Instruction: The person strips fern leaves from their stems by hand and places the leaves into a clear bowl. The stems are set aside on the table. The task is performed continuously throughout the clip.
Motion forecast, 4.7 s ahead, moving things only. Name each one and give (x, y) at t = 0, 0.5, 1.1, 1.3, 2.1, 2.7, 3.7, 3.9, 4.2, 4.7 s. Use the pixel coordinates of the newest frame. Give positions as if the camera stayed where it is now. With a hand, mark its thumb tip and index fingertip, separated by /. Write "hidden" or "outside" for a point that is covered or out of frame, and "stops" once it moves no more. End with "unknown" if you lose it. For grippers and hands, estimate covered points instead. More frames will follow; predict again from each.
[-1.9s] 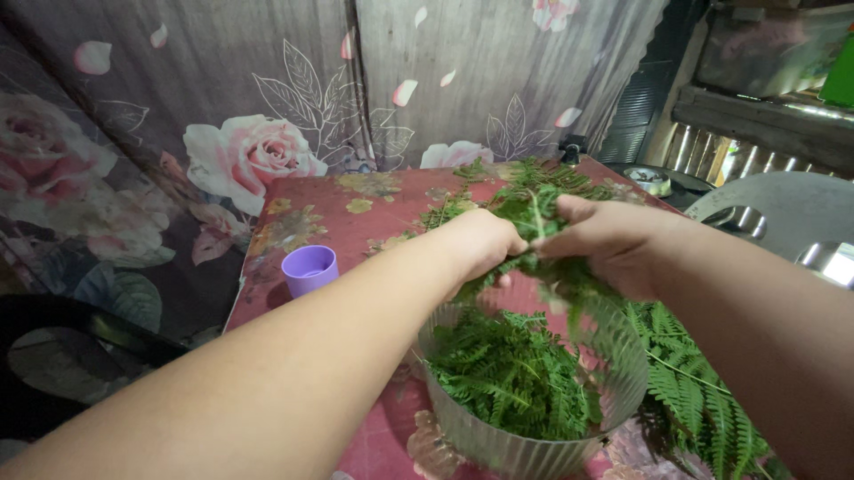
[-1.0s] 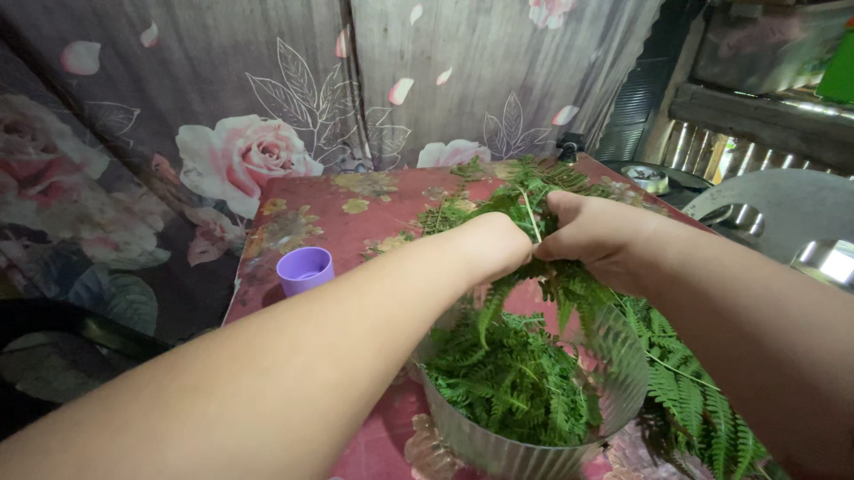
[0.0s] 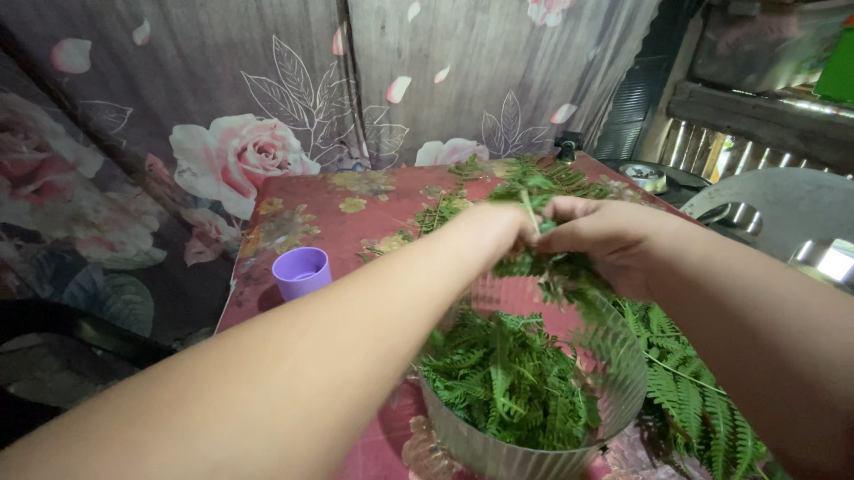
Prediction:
green fern frond: (538, 233) (509, 187) (546, 183) (556, 204) (550, 210) (542, 221) (551, 222) (546, 219) (537, 211) (561, 218)
left hand: (544, 236)/(542, 241) (509, 139)/(503, 153) (554, 182)/(550, 200) (557, 201)/(552, 218) (561, 231)/(552, 247) (536, 256)/(533, 266) (523, 233)/(524, 233) (505, 243)/(504, 240) (539, 248)/(540, 247) (542, 237)/(536, 236)
right hand: (538, 243)/(529, 230) (599, 163)/(596, 180) (580, 219)/(573, 219) (572, 227)/(576, 229) (561, 241)/(551, 236) (558, 248)/(551, 251) (568, 257)/(570, 270) (568, 245)/(572, 260) (574, 242)/(563, 253) (564, 238)/(557, 240)

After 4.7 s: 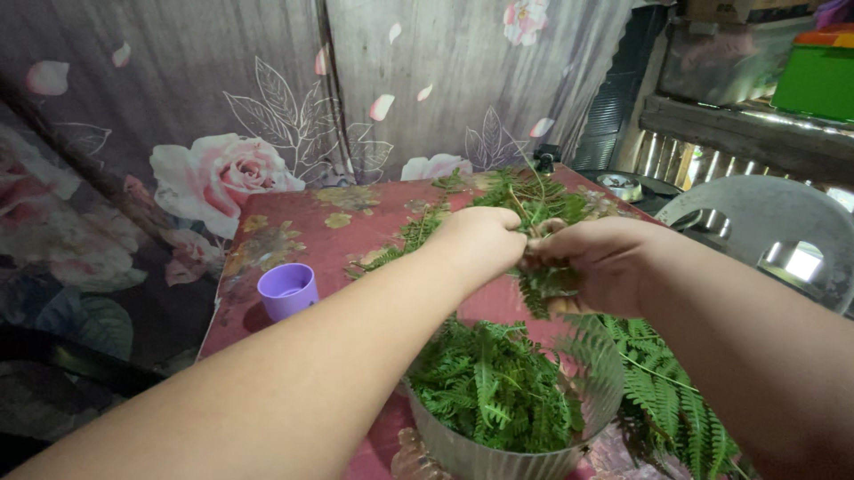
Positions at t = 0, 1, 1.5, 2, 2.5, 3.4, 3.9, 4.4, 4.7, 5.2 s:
green fern frond: (531, 227) (551, 229) (512, 270) (515, 250) (515, 245) (511, 250) (545, 220) (541, 230) (532, 237) (524, 240)
left hand: (514, 245)/(509, 244) (446, 282)/(458, 274) (514, 319)/(514, 320) (513, 303)/(512, 298) (508, 277)/(505, 279) (515, 295)/(506, 294) (470, 285)/(478, 286) (512, 233)/(507, 238) (514, 234)/(502, 220) (516, 244)/(508, 232)
right hand: (535, 246)/(528, 247) (590, 238)/(590, 243) (539, 299)/(532, 308) (544, 284)/(527, 272) (535, 283)/(512, 270) (526, 292)/(537, 280) (598, 279)/(576, 262) (591, 308)/(559, 302) (544, 243)/(547, 250) (532, 240)/(540, 247)

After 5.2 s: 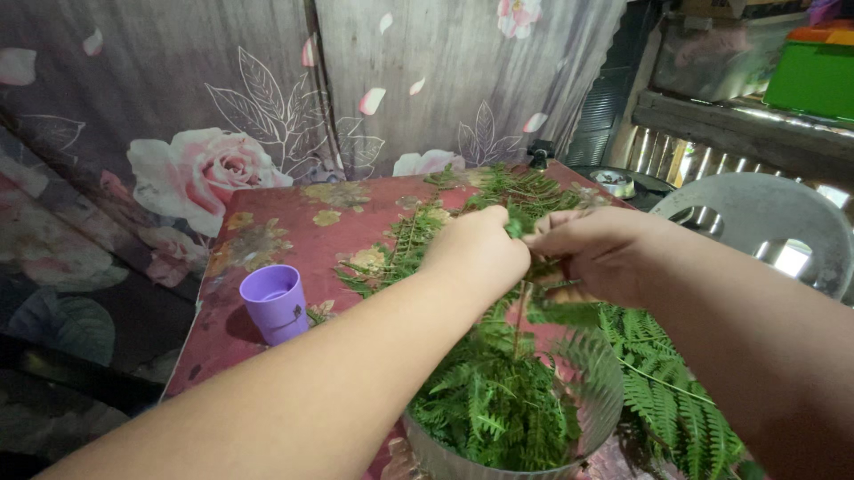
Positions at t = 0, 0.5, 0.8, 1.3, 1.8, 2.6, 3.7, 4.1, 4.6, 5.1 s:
green fern frond: (520, 240) (527, 245) (531, 223) (524, 179) (532, 195) (537, 211) (563, 217) (549, 224) (530, 219) (547, 237)
left hand: (513, 245)/(504, 232) (494, 235)/(492, 231) (506, 224)/(508, 228) (519, 183)/(544, 177) (509, 180)/(518, 198) (525, 233)/(527, 232) (555, 238)/(547, 250) (521, 226)/(519, 230) (542, 183)/(532, 194) (540, 193)/(537, 202)
right hand: (529, 240)/(537, 247) (584, 250)/(586, 250) (578, 248)/(580, 250) (561, 212)/(541, 226) (536, 219)/(542, 224) (534, 230)/(540, 230) (564, 240)/(569, 237) (555, 245)/(560, 237) (546, 235)/(557, 197) (556, 211)/(564, 218)

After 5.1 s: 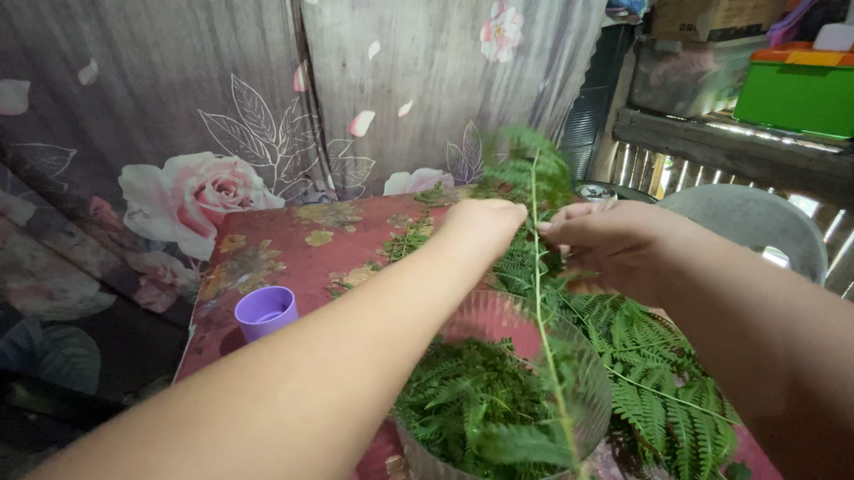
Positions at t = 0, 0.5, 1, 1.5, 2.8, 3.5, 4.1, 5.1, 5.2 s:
green fern frond: (536, 253) (544, 253) (541, 244) (534, 245) (520, 245) (581, 218) (544, 296) (561, 289) (574, 284)
left hand: (529, 211)/(527, 220) (530, 225)/(517, 200) (536, 240)/(523, 235) (503, 199)/(493, 196) (504, 259)/(510, 257) (459, 307)/(460, 307) (483, 311)/(486, 306) (515, 291)/(521, 293) (507, 291)/(514, 296)
right hand: (544, 229)/(552, 235) (543, 246)/(546, 242) (538, 250)/(537, 248) (538, 238)/(533, 242) (529, 255)/(528, 265) (579, 238)/(581, 249) (569, 306)/(563, 326) (572, 307)/(587, 320) (577, 305)/(597, 317)

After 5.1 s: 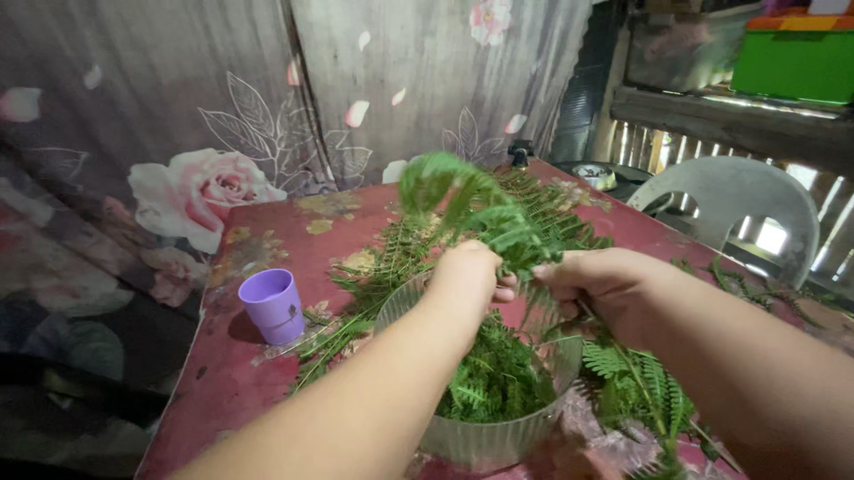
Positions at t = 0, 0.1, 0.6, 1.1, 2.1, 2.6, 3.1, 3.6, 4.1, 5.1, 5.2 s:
green fern frond: (534, 253) (545, 248) (537, 252) (531, 257) (522, 248) (517, 247) (531, 241) (537, 245) (523, 245) (557, 239) (562, 239)
left hand: (495, 259)/(500, 261) (486, 259)/(493, 263) (497, 240)/(504, 253) (524, 271)/(525, 287) (505, 229)/(508, 241) (500, 253)/(503, 256) (489, 259)/(491, 267) (485, 231)/(492, 228) (500, 234)/(500, 241) (480, 263)/(485, 267) (466, 278)/(474, 282)
right hand: (541, 268)/(555, 279) (546, 266)/(564, 276) (529, 270)/(557, 273) (525, 279)/(538, 275) (522, 248)/(520, 257) (509, 250)/(521, 247) (535, 244)/(534, 233) (544, 252)/(538, 247) (512, 237)/(524, 239) (553, 233)/(561, 230) (564, 230)/(570, 225)

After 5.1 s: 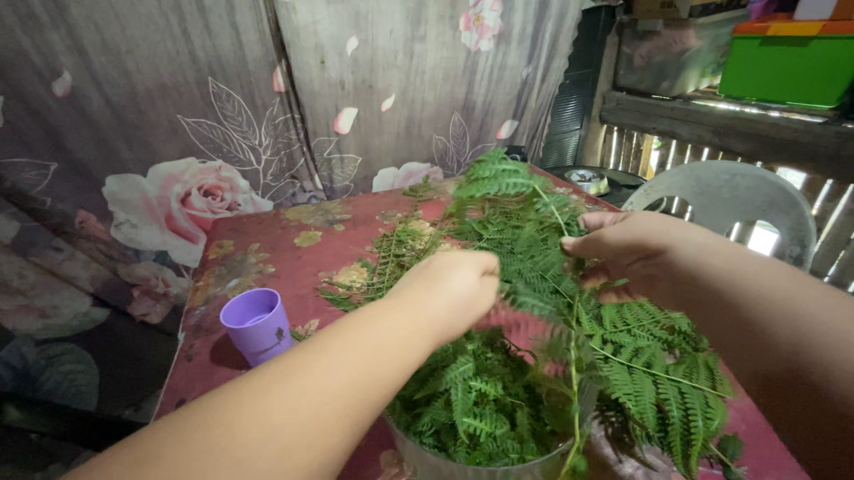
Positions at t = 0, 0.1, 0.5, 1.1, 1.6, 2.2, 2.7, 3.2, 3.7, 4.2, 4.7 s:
green fern frond: (567, 253) (572, 253) (555, 237) (573, 238) (538, 249) (528, 247) (548, 216) (549, 259) (631, 254) (590, 262) (525, 249)
left hand: (487, 281)/(492, 285) (472, 297)/(479, 300) (487, 259)/(493, 251) (457, 281)/(460, 273) (506, 216)/(509, 224) (506, 218)/(522, 224) (482, 186)/(487, 181) (510, 220)/(506, 224) (485, 314)/(487, 321) (497, 229)/(505, 225) (497, 265)/(503, 263)
right hand: (564, 247)/(571, 243) (574, 243)/(581, 238) (546, 227)/(547, 216) (564, 260)/(562, 266) (545, 264)/(551, 276) (538, 234)/(521, 252) (531, 206)/(536, 213) (514, 231)/(513, 235) (587, 221)/(591, 232) (564, 254)/(601, 261) (547, 209)/(559, 168)

